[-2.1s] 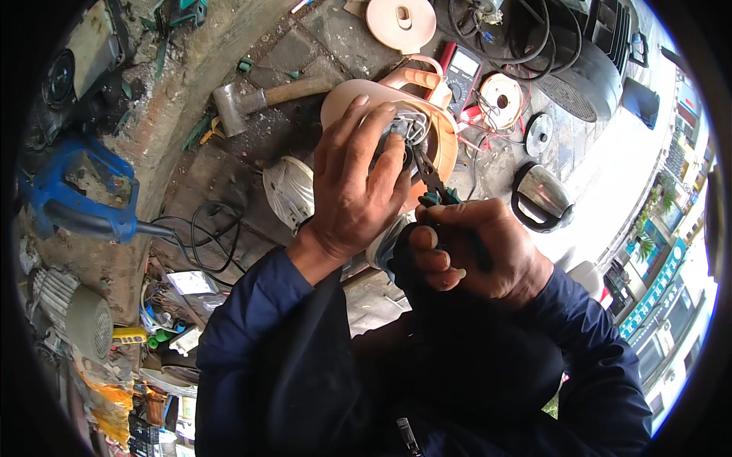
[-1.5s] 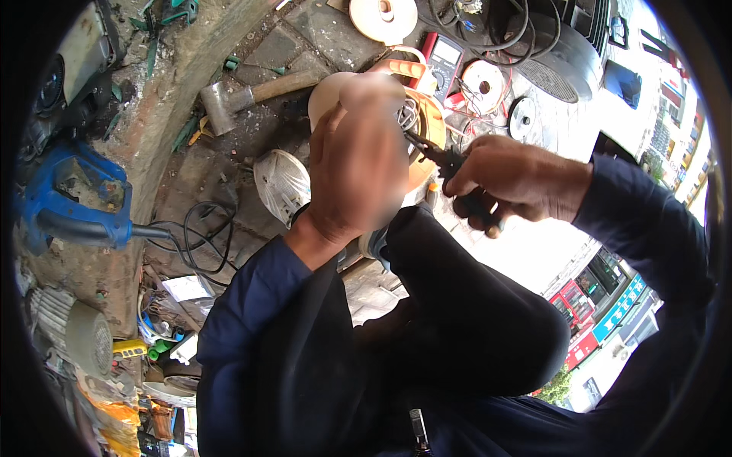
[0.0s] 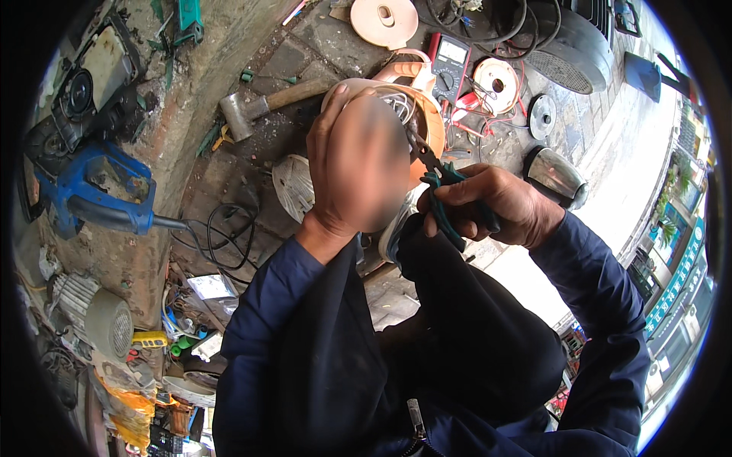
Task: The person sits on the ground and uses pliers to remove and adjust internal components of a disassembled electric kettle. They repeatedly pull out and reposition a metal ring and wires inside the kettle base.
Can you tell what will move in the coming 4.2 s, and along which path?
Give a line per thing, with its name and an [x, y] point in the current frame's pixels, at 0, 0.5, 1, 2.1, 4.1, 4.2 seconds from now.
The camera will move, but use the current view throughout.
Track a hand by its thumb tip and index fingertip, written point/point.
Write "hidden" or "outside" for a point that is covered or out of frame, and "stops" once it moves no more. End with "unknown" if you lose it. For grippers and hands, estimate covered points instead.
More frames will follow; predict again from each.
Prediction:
green-handled needle-nose pliers: [438, 173] [439, 170] [440, 167] [445, 136] [451, 145] [451, 142]
right hand: [438, 191]/[420, 211] [441, 187]/[423, 209] [447, 175]/[426, 203] [482, 160]/[492, 158] [470, 165]/[480, 179] [479, 158]/[491, 168]

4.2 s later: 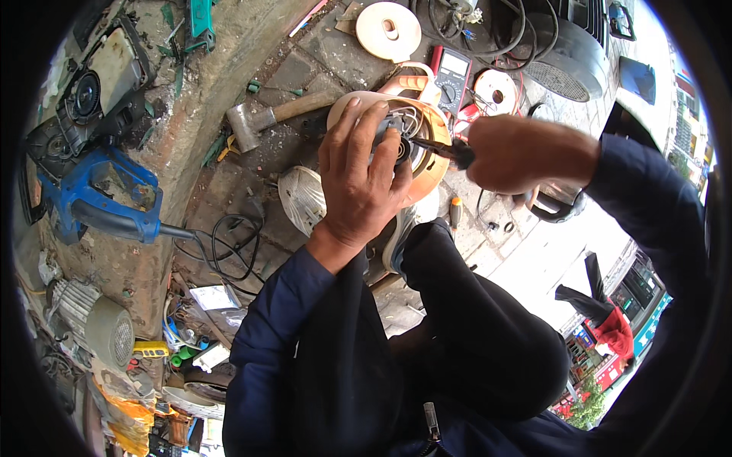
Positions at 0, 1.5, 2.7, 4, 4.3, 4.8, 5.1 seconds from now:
green-handled needle-nose pliers: [456, 153] [451, 143] [453, 170] [467, 160] [454, 175] [453, 172] [459, 160]
right hand: [484, 169]/[494, 178] [483, 158]/[485, 148] [458, 184]/[461, 211] [493, 184]/[507, 188] [463, 193]/[467, 215] [461, 186]/[469, 214] [467, 176]/[476, 197]

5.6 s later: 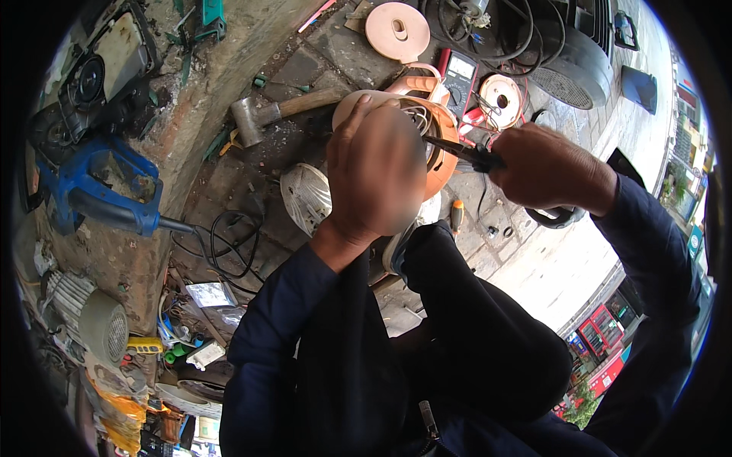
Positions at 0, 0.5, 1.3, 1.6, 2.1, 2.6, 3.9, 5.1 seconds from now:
green-handled needle-nose pliers: [476, 157] [463, 170] [471, 162] [460, 174] [461, 168] [475, 166] [462, 165] [467, 160]
right hand: [505, 172]/[513, 171] [476, 191]/[480, 212] [491, 184]/[504, 189] [469, 191]/[473, 214] [469, 181]/[474, 209] [501, 184]/[517, 188] [480, 184]/[485, 208] [471, 178]/[487, 191]

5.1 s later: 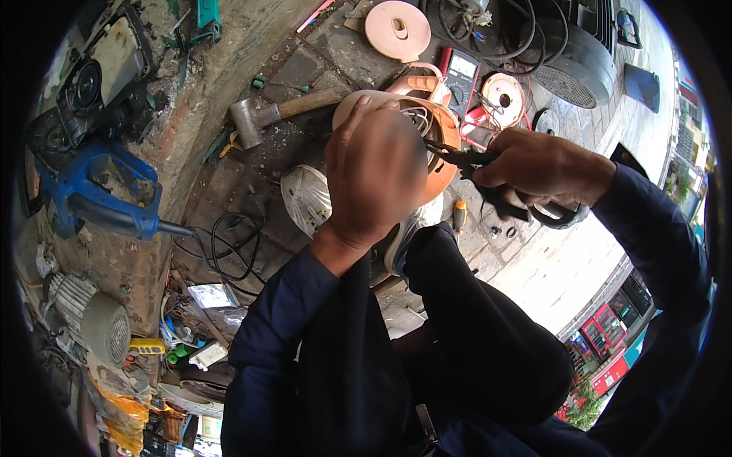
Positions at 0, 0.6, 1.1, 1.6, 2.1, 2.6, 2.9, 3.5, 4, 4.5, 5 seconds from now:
right hand: [473, 180]/[490, 193] [484, 191]/[495, 211] [477, 183]/[490, 201] [492, 177]/[509, 184] [476, 177]/[485, 206] [512, 177]/[515, 172] [481, 190]/[494, 207] [477, 180]/[482, 209] [501, 179]/[520, 180] [479, 180]/[489, 212] [498, 183]/[508, 182]

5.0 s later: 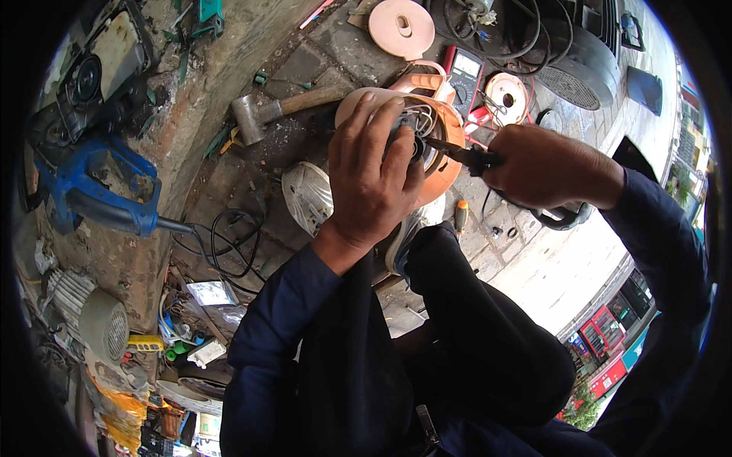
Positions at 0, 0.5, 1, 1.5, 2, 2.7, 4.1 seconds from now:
right hand: [502, 183]/[511, 183] [497, 186]/[513, 199] [485, 180]/[498, 211] [486, 183]/[496, 205] [505, 182]/[522, 188] [485, 177]/[500, 204] [485, 183]/[497, 209]

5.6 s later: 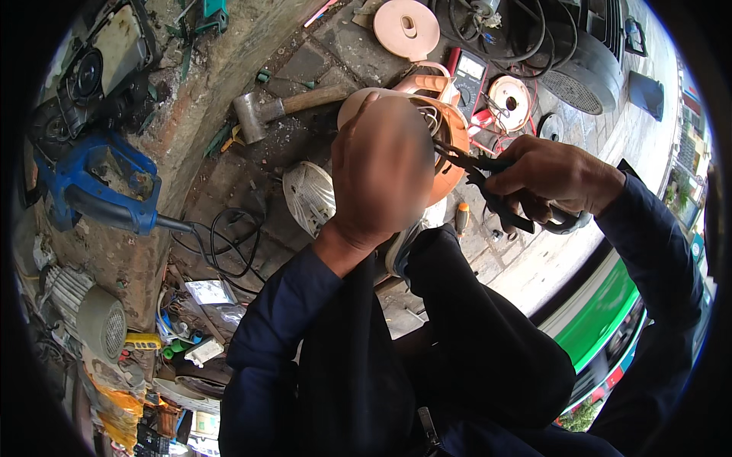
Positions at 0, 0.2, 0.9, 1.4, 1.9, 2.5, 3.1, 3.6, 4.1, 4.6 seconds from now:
green-handled needle-nose pliers: [478, 168] [478, 167] [482, 162] [479, 166] [475, 166] [475, 162] [487, 165] [475, 170] [473, 168] [487, 152]
right hand: [491, 184]/[502, 207] [490, 183]/[503, 206] [496, 178]/[511, 200] [490, 179]/[502, 205] [487, 177]/[495, 209] [494, 183]/[505, 198] [516, 183]/[530, 187] [486, 182]/[496, 215] [483, 185]/[495, 212] [522, 184]/[528, 171]

